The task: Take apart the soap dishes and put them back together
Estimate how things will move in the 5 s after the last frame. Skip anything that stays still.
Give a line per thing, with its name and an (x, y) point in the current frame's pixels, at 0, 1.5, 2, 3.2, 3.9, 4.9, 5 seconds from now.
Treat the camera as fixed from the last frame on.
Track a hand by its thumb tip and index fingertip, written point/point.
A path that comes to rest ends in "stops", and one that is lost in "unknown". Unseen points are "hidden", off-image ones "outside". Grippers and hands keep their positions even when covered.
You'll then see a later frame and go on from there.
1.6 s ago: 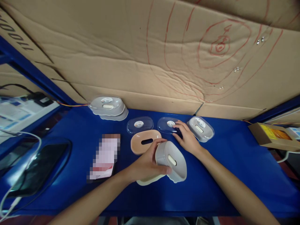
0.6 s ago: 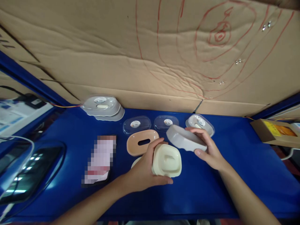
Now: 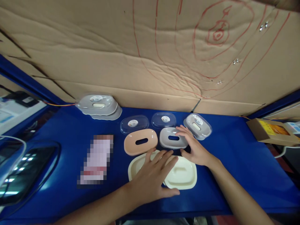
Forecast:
grey slotted soap tray: (197, 127) (173, 144) (180, 136) (170, 158) (172, 156) (200, 137) (200, 137)
clear lid with sticker: (198, 124) (177, 141) (182, 132) (188, 139) (190, 120) stops
cream soap dish base: hidden hidden hidden (169, 156) (168, 156) (171, 159) (172, 163)
left hand: (180, 195)/(179, 159) (170, 166)/(160, 136) (166, 158)/(162, 140) (163, 172)/(172, 153) (163, 170)/(168, 146) (168, 171)/(167, 145) (170, 182)/(171, 148)
right hand: (182, 149)/(176, 136) (174, 162)/(179, 137) (178, 144)/(186, 128) (196, 157)/(190, 132) (182, 165)/(180, 132) (190, 167)/(189, 145) (176, 186)/(178, 153)

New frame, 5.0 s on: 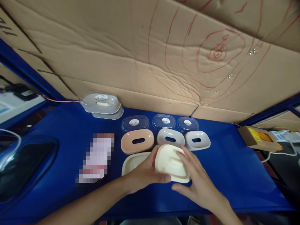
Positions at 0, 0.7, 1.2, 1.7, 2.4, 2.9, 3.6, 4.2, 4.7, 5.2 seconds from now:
peach slotted soap tray: (137, 141) (137, 141) (140, 142) (142, 165) (146, 166) (158, 167) (142, 176) (140, 179) (140, 181) (133, 181)
clear lid with sticker: (135, 123) (135, 123) (135, 123) (135, 123) (135, 123) (135, 123) (135, 123) (135, 123) (135, 123) (138, 143)
cream soap dish base: (136, 165) (136, 165) (136, 165) hidden hidden (160, 165) (143, 174) (141, 177) (140, 180) (135, 180)
cream soap dish base: (173, 163) (210, 164) stops
left hand: (173, 179)/(172, 149) (135, 183)/(138, 163) (142, 150)/(141, 138) (140, 180)/(139, 160) (140, 181)/(144, 153) (144, 173)/(147, 151) (122, 186)/(134, 164) (115, 206)/(135, 162) (123, 183)/(133, 165) (114, 185)/(124, 166)
right hand: (175, 185)/(178, 154) (205, 172)/(202, 156) (162, 179)/(153, 174) (174, 168)/(167, 169) (160, 177)/(155, 165) (173, 173)/(166, 174) (145, 202)/(152, 157) (146, 206)/(152, 159) (143, 159)/(138, 138) (136, 156)/(132, 137)

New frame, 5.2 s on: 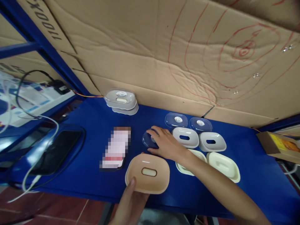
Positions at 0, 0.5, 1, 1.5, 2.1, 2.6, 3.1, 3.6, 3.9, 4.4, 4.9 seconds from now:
peach slotted soap tray: (148, 173) (156, 169) (167, 170) (177, 166) (176, 150) (180, 155) (157, 121) stops
clear lid with sticker: (152, 139) (162, 169) (174, 172) (185, 167) (181, 152) (184, 157) (157, 116) stops
cream soap dish base: (192, 162) (192, 162) (192, 162) (192, 162) (192, 162) (192, 162) (192, 162) (192, 162) (192, 162) (192, 158) (174, 156)
left hand: (131, 174)/(139, 158) (141, 169)/(157, 156) (162, 181)/(170, 157) (162, 163)/(178, 154) (171, 147)/(184, 141) (190, 173)/(187, 145) (154, 114)/(154, 112) (153, 119)/(155, 121) (150, 125)/(154, 125) (175, 154)/(177, 152) (169, 141)/(173, 149)
right hand: (150, 150)/(147, 132) (157, 193)/(154, 164) (169, 194)/(167, 167) (181, 189)/(185, 160) (178, 166)/(183, 143) (188, 174)/(188, 148) (178, 174)/(177, 168) (179, 172)/(175, 163) (178, 168)/(174, 164) (180, 167)/(177, 165) (189, 151)/(189, 138)

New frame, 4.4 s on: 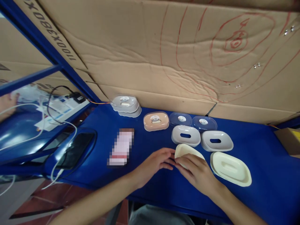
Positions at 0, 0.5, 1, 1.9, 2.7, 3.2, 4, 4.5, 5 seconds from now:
grey slotted soap tray: (186, 136) (185, 135) (184, 136) (168, 147) (164, 147) (169, 149) (168, 148) (167, 151) (167, 155)
clear lid with sticker: (181, 119) (181, 119) (181, 119) (179, 119) (180, 129) (180, 129) (180, 129) (183, 135) (186, 135)
cream soap dish base: (189, 156) (171, 151) (167, 151) (165, 143) (167, 138) (166, 143) (164, 142) (164, 145) (164, 149)
left hand: (171, 152)/(176, 151) (167, 140)/(172, 148) (165, 142)/(170, 146) (161, 135)/(166, 136) (157, 131)/(162, 133) (162, 138)/(165, 138) (160, 135)/(164, 137) (162, 137)/(165, 141) (164, 138)/(166, 144)
right hand: (178, 166)/(175, 163) (189, 150)/(188, 137) (190, 147)/(189, 141) (183, 135)/(180, 125) (180, 146)/(177, 131) (184, 148)/(179, 138) (188, 147)/(184, 134) (190, 141)/(189, 134) (182, 144)/(188, 135)

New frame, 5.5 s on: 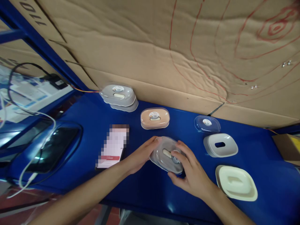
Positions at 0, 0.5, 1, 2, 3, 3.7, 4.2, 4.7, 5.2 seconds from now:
grey slotted soap tray: (167, 156) (168, 155) (171, 152) (181, 116) stops
grey slotted soap tray: (221, 145) (221, 145) (221, 145) (221, 145) (204, 160) (174, 164) (171, 162) stops
clear lid with sticker: (170, 156) (169, 153) (172, 150) (183, 113) stops
clear lid with sticker: (207, 124) (207, 124) (207, 124) (207, 124) (207, 124) (207, 124) (197, 146) (177, 161) (176, 168)
cream soap dish base: (237, 182) (237, 182) (237, 182) (230, 180) (173, 154) (176, 161) (174, 159) (175, 159) hidden
left hand: (162, 137)/(166, 143) (162, 136)/(167, 143) (161, 134)/(171, 139) (163, 138)/(174, 141) (162, 135)/(177, 143) (170, 145)/(179, 149) (169, 143)/(174, 151) (171, 148)/(177, 148) (173, 150)/(175, 154)
right hand: (172, 170)/(171, 153) (172, 170)/(171, 152) (174, 165)/(174, 149) (220, 189)/(221, 170) (203, 168)/(201, 141) (185, 155)/(182, 140) (193, 153)/(194, 134) (170, 187)/(170, 156) (175, 174)/(167, 170)

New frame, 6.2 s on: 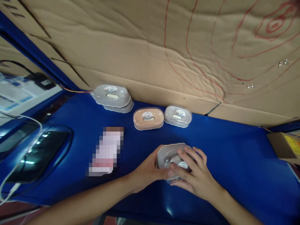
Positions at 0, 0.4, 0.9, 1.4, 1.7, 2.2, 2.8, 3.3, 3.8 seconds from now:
grey slotted soap tray: (172, 161) (178, 157) (179, 153) (177, 155) (177, 156) (174, 163) (186, 161) (185, 161) (209, 132)
clear lid with sticker: (176, 166) (181, 166) (180, 161) (179, 162) (179, 164) (174, 156) (187, 153) (185, 152) (212, 128)
left hand: (174, 170)/(178, 150) (170, 175)/(176, 153) (174, 170)/(170, 145) (177, 177)/(171, 148) (177, 176)/(173, 150) (167, 145)/(173, 153) (166, 152)/(171, 146) (171, 168)/(174, 144) (153, 138)/(155, 126)
right hand: (172, 182)/(168, 168) (185, 173)/(190, 139) (184, 164)/(191, 141) (187, 165)/(187, 143) (189, 163)/(187, 145) (179, 185)/(180, 156) (191, 169)/(192, 149) (193, 168)/(188, 150) (215, 144)/(211, 131)

